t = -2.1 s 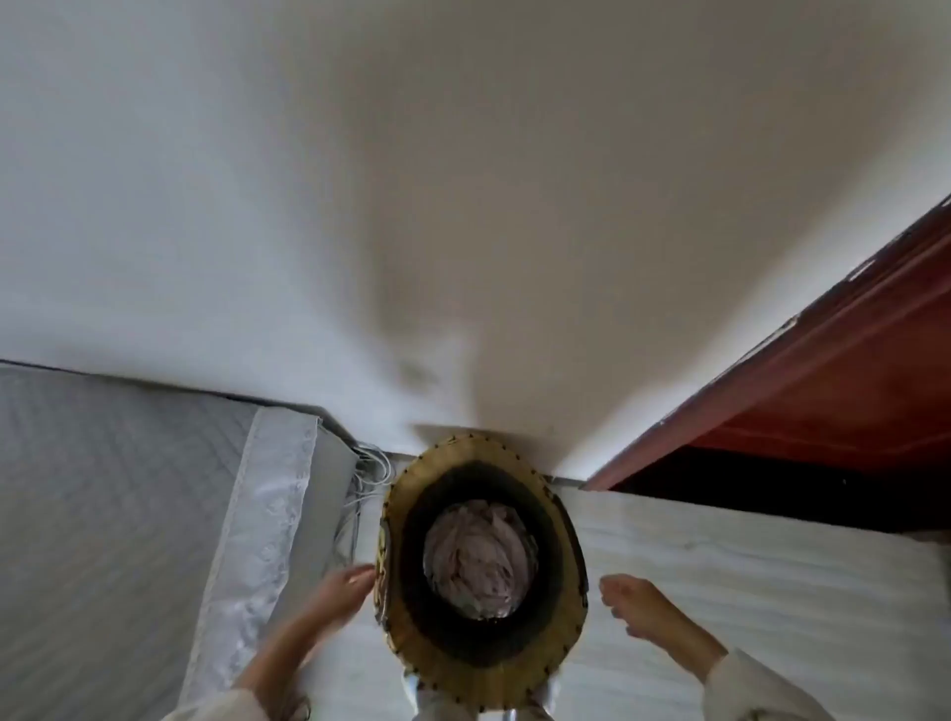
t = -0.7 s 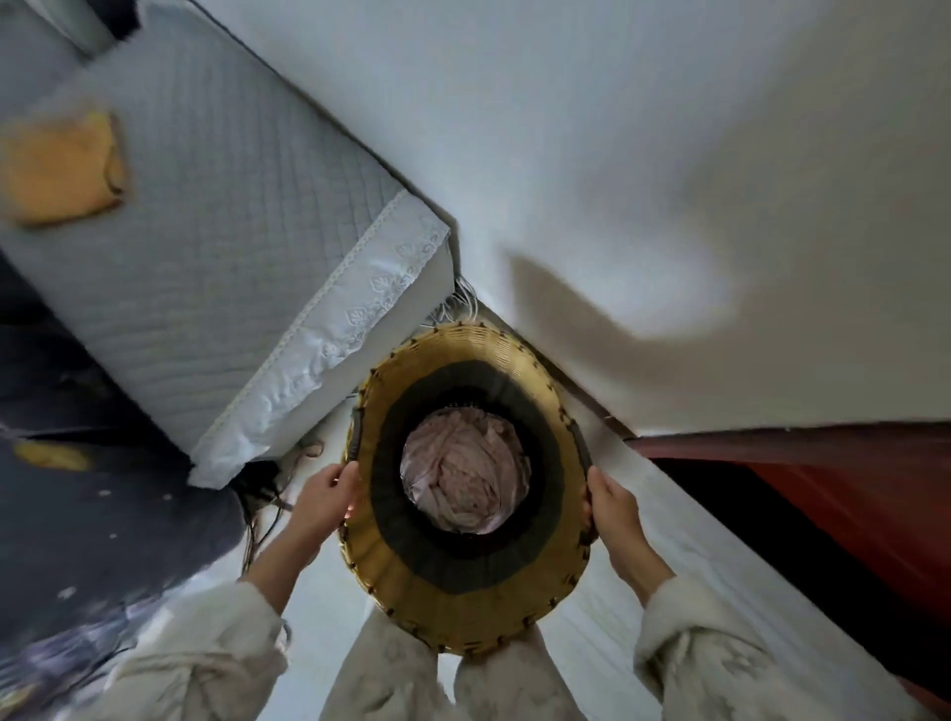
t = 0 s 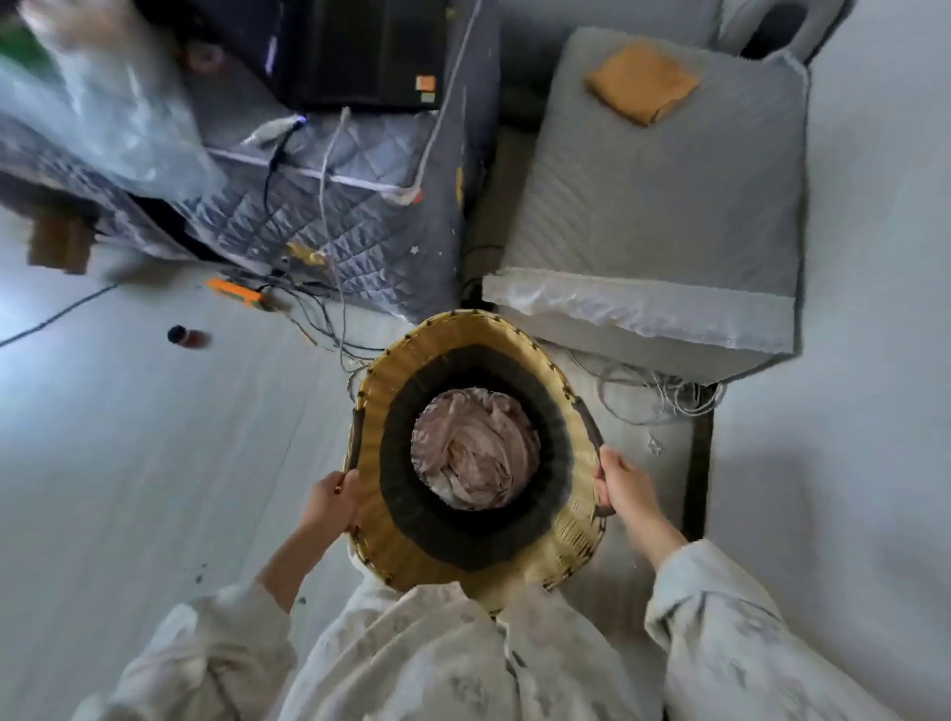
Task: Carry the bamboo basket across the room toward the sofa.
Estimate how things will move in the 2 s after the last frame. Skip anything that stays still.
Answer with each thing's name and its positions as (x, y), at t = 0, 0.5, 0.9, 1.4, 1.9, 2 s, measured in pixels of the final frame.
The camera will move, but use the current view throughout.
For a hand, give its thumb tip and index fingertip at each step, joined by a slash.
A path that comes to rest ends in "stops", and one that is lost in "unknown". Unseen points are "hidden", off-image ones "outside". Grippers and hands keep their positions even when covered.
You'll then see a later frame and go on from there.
woven bamboo basket with pink fabric: (477, 459) (198, 494) (5, 482) outside outside outside
left hand: (355, 467)/(362, 484) (77, 590)/(93, 607) outside outside outside outside
right hand: (600, 449)/(595, 479) (303, 408)/(315, 438) (124, 366)/(120, 391) outside outside outside

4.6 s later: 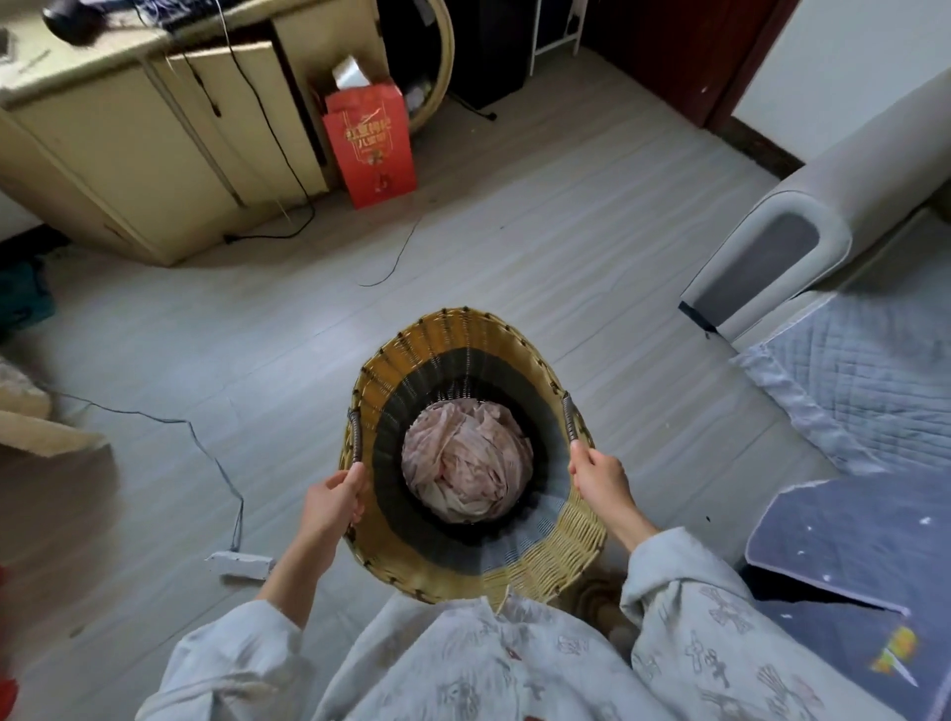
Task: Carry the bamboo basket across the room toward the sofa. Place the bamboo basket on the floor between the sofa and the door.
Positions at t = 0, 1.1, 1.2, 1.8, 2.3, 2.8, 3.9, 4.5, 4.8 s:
woven bamboo basket with pink fabric: (470, 458) (533, 212) (549, 189) (643, 94) (670, 41) (714, 12) outside outside (840, 6)
left hand: (363, 461)/(372, 493) (453, 199)/(456, 216) (472, 176)/(475, 193) (581, 72)/(582, 85) (608, 24)/(607, 30) outside/(649, 15) outside outside outside
right hand: (573, 442)/(567, 472) (624, 220)/(612, 234) (639, 197)/(631, 205) (712, 117)/(702, 122) (737, 56)/(721, 72) (784, 24)/(774, 23) outside outside (891, 29)/(885, 22)

